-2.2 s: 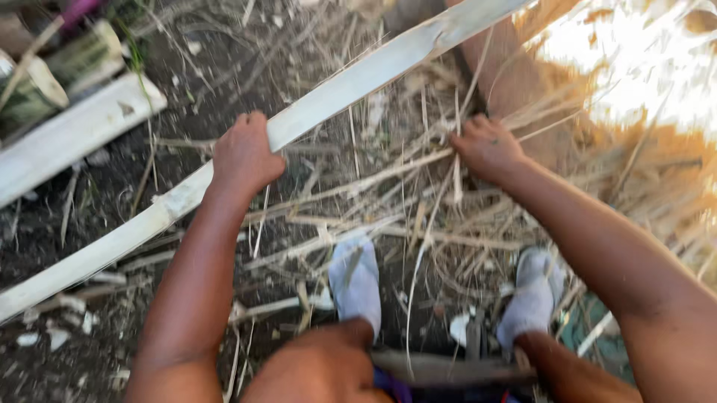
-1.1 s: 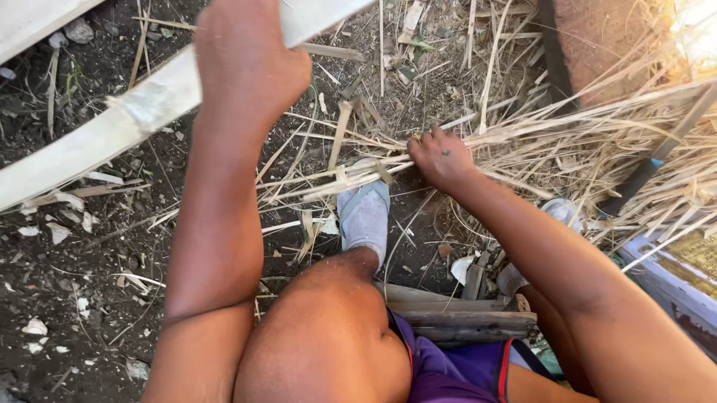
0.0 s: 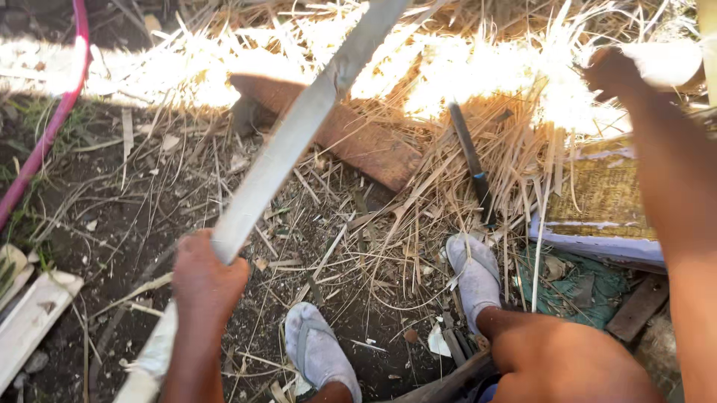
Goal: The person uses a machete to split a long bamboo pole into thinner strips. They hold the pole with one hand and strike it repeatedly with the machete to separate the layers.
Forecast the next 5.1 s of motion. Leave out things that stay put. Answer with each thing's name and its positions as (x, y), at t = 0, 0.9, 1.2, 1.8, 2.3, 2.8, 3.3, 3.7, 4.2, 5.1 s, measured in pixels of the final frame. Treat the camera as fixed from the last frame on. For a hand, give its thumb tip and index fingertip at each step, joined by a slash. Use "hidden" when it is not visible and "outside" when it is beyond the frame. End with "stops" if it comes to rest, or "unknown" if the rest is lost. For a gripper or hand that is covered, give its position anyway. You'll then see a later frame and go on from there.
long split bamboo strip: (280, 157) (315, 178) (343, 160) (315, 161) (321, 164) (334, 168) (335, 130) (335, 151) (332, 137) (350, 168)
machete with black and blue handle: (468, 151) (468, 151) (468, 151) (458, 135) (460, 142) (459, 153) (457, 163) (457, 159) (458, 167) (396, 161)
left hand: (238, 259)/(208, 232) (265, 311)/(232, 282) (268, 295)/(257, 274) (252, 313)/(198, 280) (315, 211)/(291, 172) (235, 341)/(220, 330) (329, 201)/(292, 162) (253, 291)/(216, 294) (289, 241)/(264, 237) (324, 258)/(299, 252)
right hand: (525, 106)/(540, 99) (522, 140)/(526, 134) (481, 180)/(488, 169) (471, 184)/(492, 171) (473, 190)/(480, 192) (470, 197)/(476, 197) (471, 207)/(477, 205) (469, 206)/(480, 206) (471, 215)/(479, 215) (433, 200)/(440, 201)

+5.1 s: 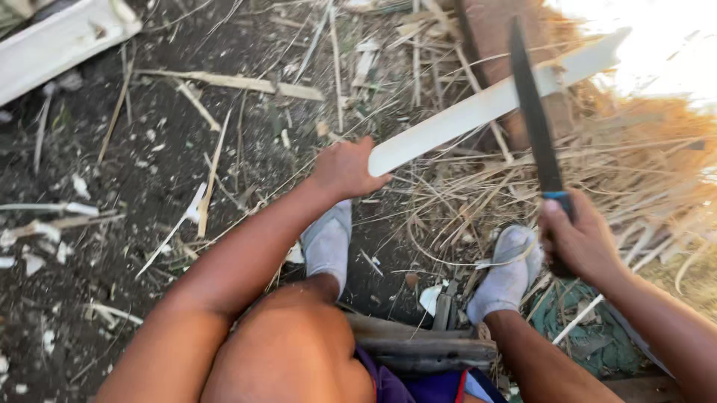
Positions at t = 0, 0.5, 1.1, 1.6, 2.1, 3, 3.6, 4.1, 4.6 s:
long split bamboo strip: (487, 106) (502, 95) (430, 101) (426, 109) (429, 104) (432, 105) (437, 106) (424, 101) (422, 98)
machete with black and blue handle: (540, 134) (332, 119) (404, 103) (383, 115) (355, 125) (298, 150) (415, 117) (269, 149) (237, 219)
left hand: (387, 179)/(363, 155) (451, 132)/(460, 106) (516, 70)/(493, 52) (511, 68)/(499, 50) (516, 74)/(495, 52) (527, 64)/(504, 46) (523, 57)/(506, 38) (523, 53)/(501, 31) (523, 48)/(501, 24)
right hand: (546, 204)/(547, 208) (368, 211)/(365, 212) (401, 169)/(397, 174) (393, 170)/(395, 179) (376, 181)/(383, 188) (331, 221)/(334, 216) (322, 214)/(333, 213) (312, 206)/(319, 213) (281, 249)/(292, 247)

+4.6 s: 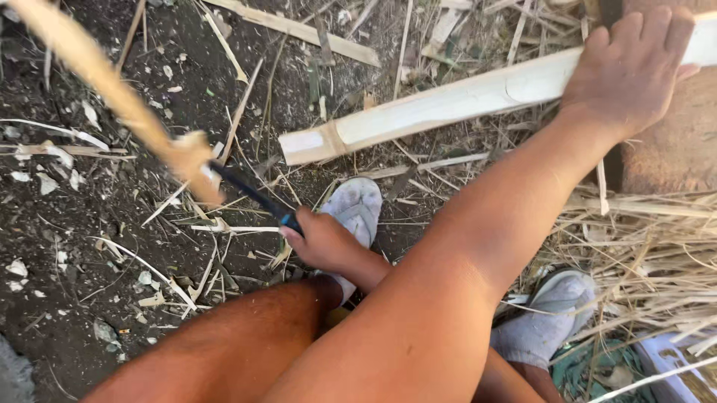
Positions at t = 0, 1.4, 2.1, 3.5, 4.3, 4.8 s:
long split bamboo strip: (515, 86) (561, 77) (547, 76) (542, 94) (547, 96) (561, 89)
machete with black and blue handle: (244, 188) (353, 107) (231, 180) (359, 116) (385, 94) (547, 96)
left hand: (705, 52)/(687, 5) outside outside (708, 59)/(715, 42) (703, 52)/(700, 35) (699, 66)/(708, 43)
right hand: (290, 228)/(303, 225) (382, 176)/(390, 179) (280, 228)/(296, 227) (389, 188)/(394, 195) (382, 192)/(384, 202) (495, 195)/(479, 191)

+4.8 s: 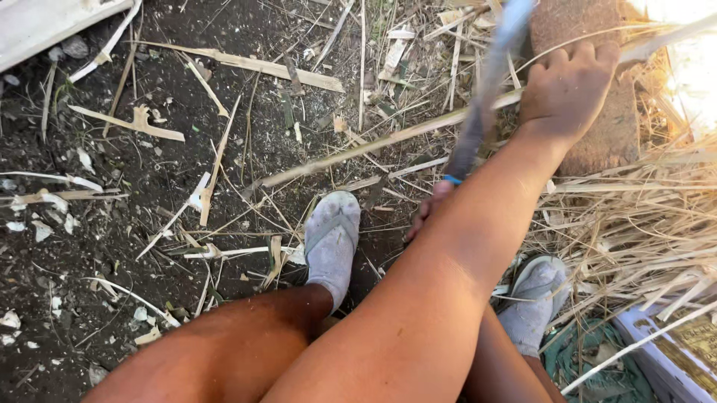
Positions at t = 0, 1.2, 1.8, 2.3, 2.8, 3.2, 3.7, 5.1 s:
long split bamboo strip: (501, 101) (486, 98) (479, 113) (456, 121) (459, 116) (459, 115) (455, 114) (450, 111)
machete with black and blue handle: (482, 106) (292, 150) (332, 151) (379, 133) (417, 131) (313, 147) (380, 127) (256, 171)
left hand: (602, 71)/(604, 53) (602, 74)/(606, 53) (554, 88)/(546, 77) (540, 95)/(533, 89) (548, 88)/(558, 88) (551, 92)/(559, 84) (558, 87)/(568, 82) (565, 73)/(562, 80)
right hand: (454, 194)/(440, 191) (338, 234)/(347, 234) (352, 230)/(356, 235) (381, 201)/(385, 212) (423, 208)/(410, 222) (345, 220)/(351, 230) (324, 213)/(325, 218) (298, 243)/(313, 242)

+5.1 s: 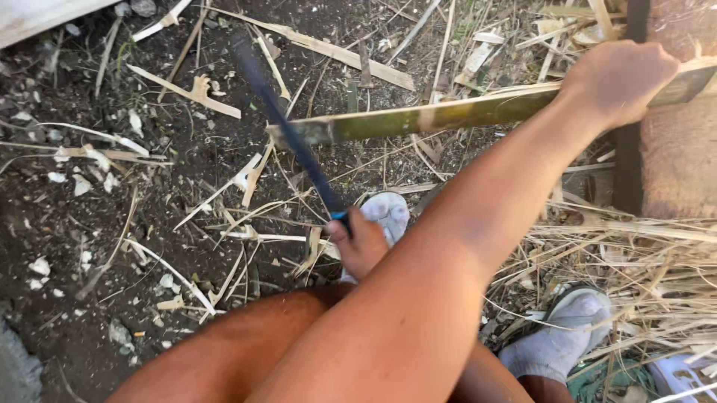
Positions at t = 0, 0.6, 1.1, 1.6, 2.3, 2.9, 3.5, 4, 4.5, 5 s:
long split bamboo strip: (504, 107) (505, 108) (509, 109) (506, 113) (502, 103) (508, 103) (646, 85) (655, 90) (697, 165) (701, 197)
machete with black and blue handle: (295, 143) (417, 101) (233, 173) (365, 107) (342, 106) (293, 156) (681, 249) outside outside (515, 254)
left hand: (646, 83)/(640, 90) (636, 70)/(635, 68) (637, 76)/(644, 74) (631, 93)/(649, 85) (631, 74)/(628, 68) (620, 80)/(620, 69) (337, 143)/(328, 99) (346, 165)/(329, 156) (447, 247)/(420, 230) (447, 260)/(438, 252)
right hand: (328, 224)/(342, 226) (371, 184)/(371, 194) (289, 213)/(304, 207) (362, 180)/(364, 187) (352, 182)/(356, 186) (312, 192)/(324, 187) (684, 334)/(708, 332) (714, 297)/outside (708, 307)/outside (572, 309)/(584, 304)

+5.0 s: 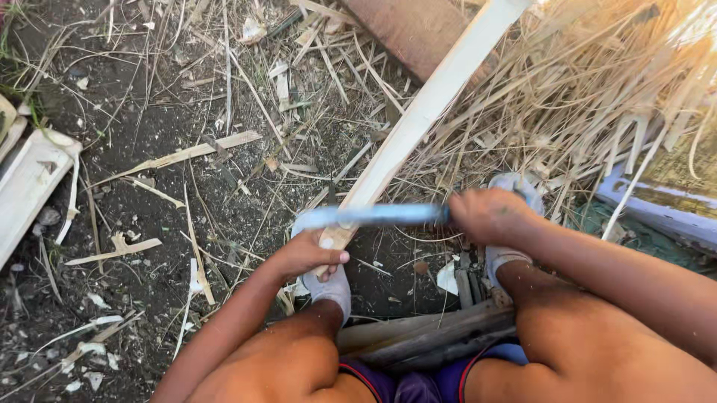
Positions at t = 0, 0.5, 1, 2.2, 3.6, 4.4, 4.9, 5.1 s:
long split bamboo strip: (443, 90) (442, 92) (444, 91) (448, 89) (440, 98) (437, 95) (440, 99) (433, 103)
machete with black and blue handle: (392, 214) (391, 200) (408, 120) hidden (408, 165) (493, 56) (622, 17) (484, 57)
left hand: (346, 257)/(341, 256) (346, 262)/(342, 258) (342, 270)/(337, 266) (333, 285)/(331, 279) (335, 269)/(333, 257) (331, 273)/(324, 264) (335, 278)/(330, 281) (349, 254)/(337, 263)
right hand: (458, 216)/(463, 206) (460, 209)/(471, 199) (500, 148)/(505, 144) (715, 32)/(705, 50) (489, 143)/(506, 143) (499, 116)/(517, 120) (604, 67)/(634, 64) (530, 119)/(557, 122)

